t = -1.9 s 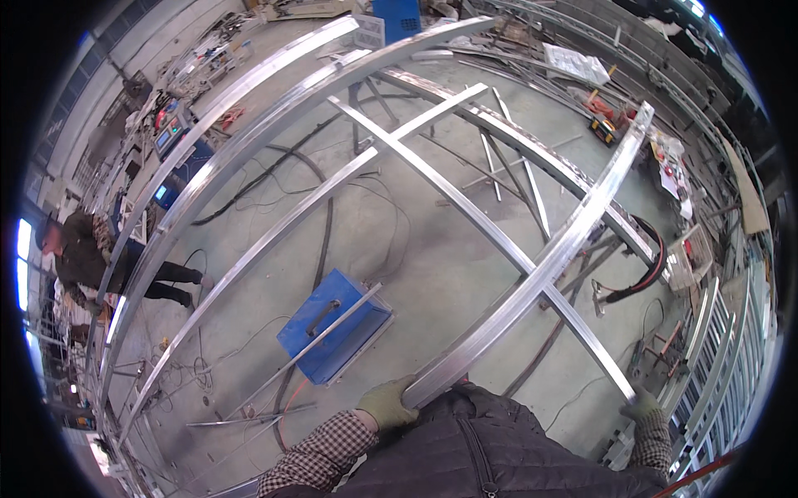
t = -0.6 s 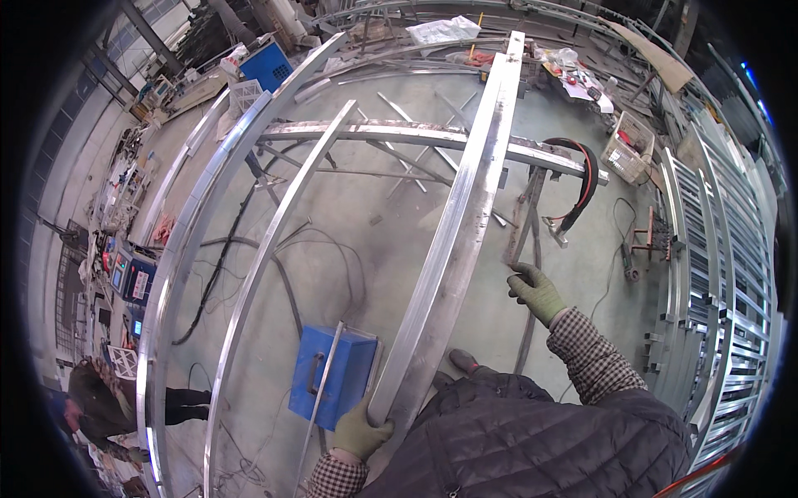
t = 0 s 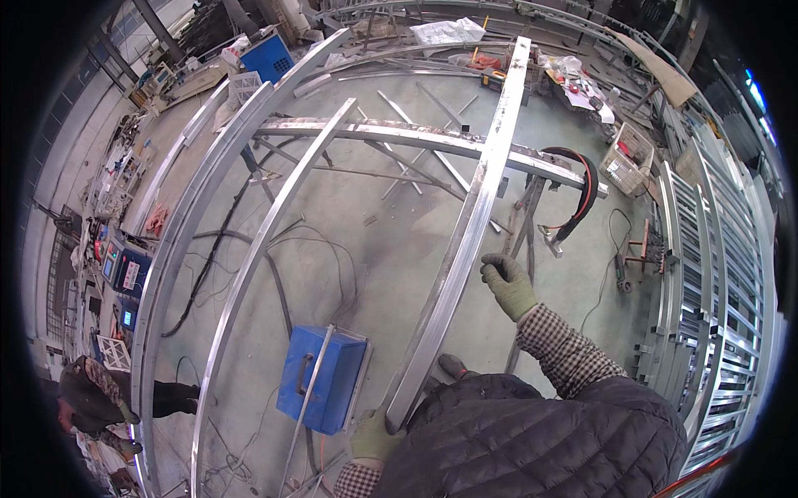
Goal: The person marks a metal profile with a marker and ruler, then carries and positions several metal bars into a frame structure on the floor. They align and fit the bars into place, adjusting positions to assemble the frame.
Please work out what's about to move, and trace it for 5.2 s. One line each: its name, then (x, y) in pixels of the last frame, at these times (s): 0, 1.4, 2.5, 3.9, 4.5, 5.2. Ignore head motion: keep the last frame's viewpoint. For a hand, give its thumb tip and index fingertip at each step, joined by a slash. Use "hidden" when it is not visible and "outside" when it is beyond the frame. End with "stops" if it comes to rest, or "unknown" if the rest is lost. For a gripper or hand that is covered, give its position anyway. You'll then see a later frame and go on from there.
long square metal tube: (459, 261) outside outside outside hidden hidden
left hand: (405, 431)/(385, 404) outside outside outside outside unknown
right hand: (484, 271)/(481, 263) outside outside outside outside outside

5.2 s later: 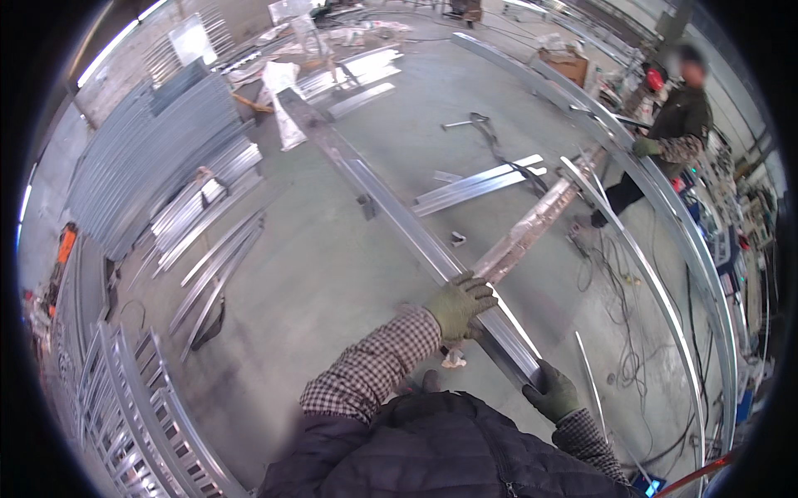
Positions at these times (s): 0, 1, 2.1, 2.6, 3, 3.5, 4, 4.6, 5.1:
long square metal tube: (511, 336) (503, 266) hidden (469, 274) (494, 330) stops
short square metal tube with mitred ends: (480, 189) (480, 189) (480, 189) (480, 189) (480, 189) (480, 189) (480, 189) (459, 213) (392, 204)
left hand: (481, 331)/(494, 298) (283, 374)/(283, 376) (257, 328)/(260, 337) (229, 292)/(231, 301) (221, 230)/(222, 237) (247, 261)/(248, 265) (256, 256)/(257, 251) (257, 241)/(258, 239) (262, 259)/(263, 257)
right hand: (525, 390)/(541, 361) (494, 298)/(517, 302) (374, 173)/(391, 174) (350, 190)/(371, 199) (333, 198)/(350, 210) (323, 236)/(333, 243) (394, 255)/(401, 261) (414, 243)/(412, 249) (347, 240)/(349, 249)

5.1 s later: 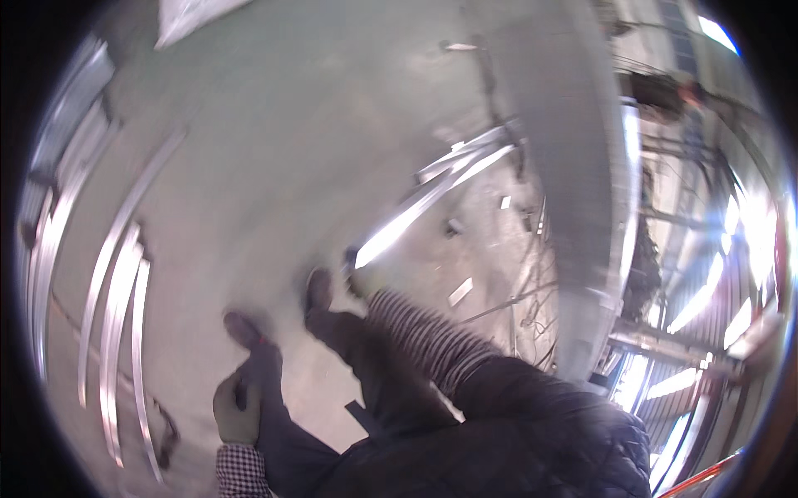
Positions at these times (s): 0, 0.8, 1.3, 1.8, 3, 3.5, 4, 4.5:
long square metal tube: (590, 419) (590, 419) (590, 419) (590, 419) (593, 417) (599, 419) (610, 428) (612, 436)
short square metal tube with mitred ends: (421, 205) (407, 468) outside (687, 354) (625, 67) (632, 45) (627, 105) (553, 180)
left hand: (252, 391)/(237, 375) (348, 484)/(279, 435) unknown

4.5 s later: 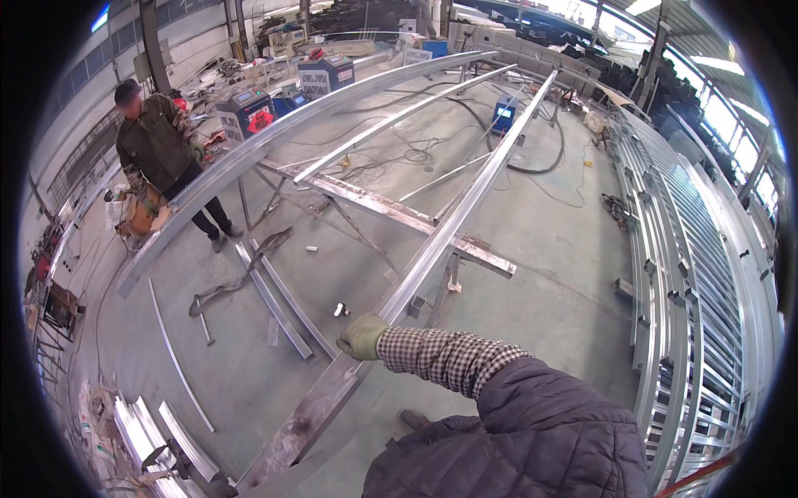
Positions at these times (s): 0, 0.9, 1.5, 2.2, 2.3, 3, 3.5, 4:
long square metal tube: (496, 162) (493, 164) (491, 168) (490, 167) (490, 165) (486, 166) (471, 186) (442, 236)
short square metal tube with mitred ends: (284, 483) (283, 480) (284, 479) (285, 481) (284, 479) outside outside (255, 497)
left hand: (235, 497)/(211, 497) (235, 490)/(211, 488) (234, 491)/(210, 488) (234, 494)/(211, 490) (234, 494)/(211, 489) outside/(215, 495) outside (263, 484)/(223, 493)

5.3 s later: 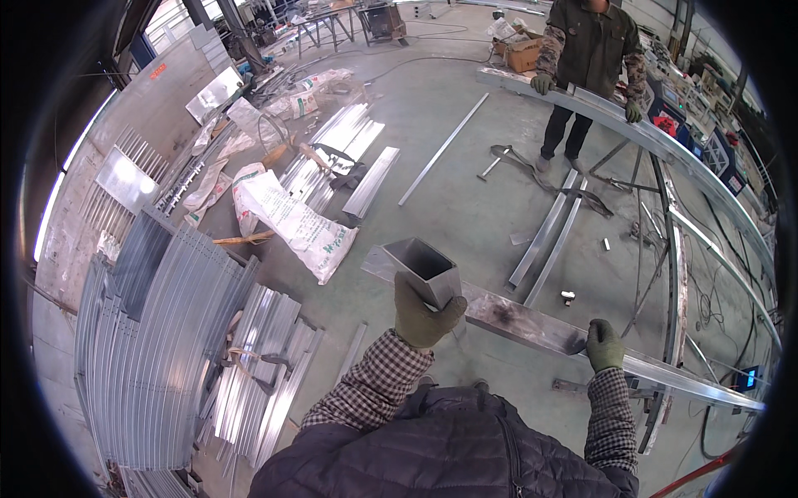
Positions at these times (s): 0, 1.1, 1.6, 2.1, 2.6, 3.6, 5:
long square metal tube: (692, 387) (712, 388) stops
short square metal tube with mitred ends: (434, 289) (422, 291) (422, 293) (422, 293) (423, 290) (435, 299) (468, 320)
left hand: (461, 298)/(427, 274) (442, 303)/(406, 248) (440, 300)/(406, 249) (441, 301)/(403, 246) (444, 304)/(410, 245) (455, 315)/(427, 248) (479, 354)/(487, 296)
right hand: (593, 326)/(595, 323) (588, 329)/(589, 324) (588, 329)/(589, 325) (587, 327)/(589, 325) (590, 326)/(592, 323) (591, 325)/(593, 323) (578, 360)/(596, 349)

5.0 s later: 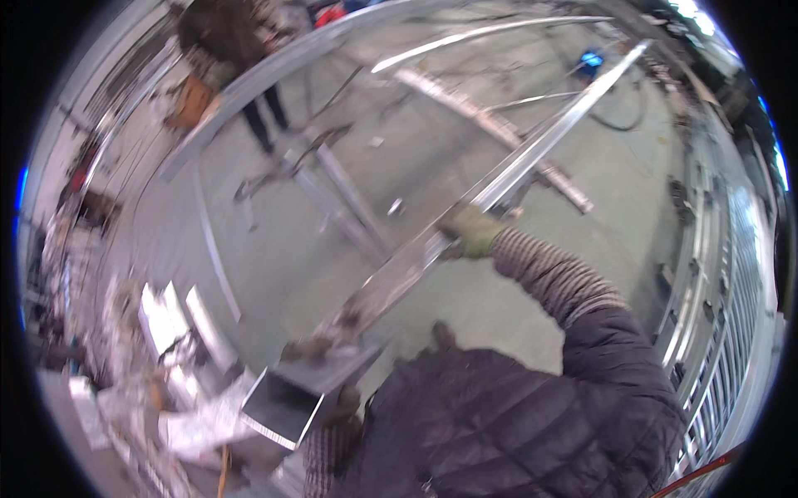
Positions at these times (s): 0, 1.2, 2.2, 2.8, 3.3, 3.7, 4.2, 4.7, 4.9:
long square metal tube: (567, 122) (560, 127) (560, 127) (560, 127) (560, 127) (560, 127) (560, 127) (543, 145) (543, 148)
short square metal tube with mitred ends: (324, 377) (384, 314) (307, 148) (301, 193) (298, 173) (283, 158) (287, 175) (303, 201) (302, 200)
left hand: (361, 384)/(313, 345) (410, 329)/(390, 308) (400, 241)/(387, 224) (425, 261)/(415, 255) (308, 175)/(319, 181) (274, 141)/(281, 155) (320, 201)/(303, 203) (335, 230)/(322, 225) (376, 286)/(344, 263)
right hand: (442, 257)/(444, 231) (409, 342)/(396, 313) (451, 320)/(449, 291) (429, 301)/(427, 274) (443, 321)/(446, 279) (382, 273)/(391, 239) (343, 260)/(358, 239) (428, 234)/(429, 219) (431, 236)/(435, 233)

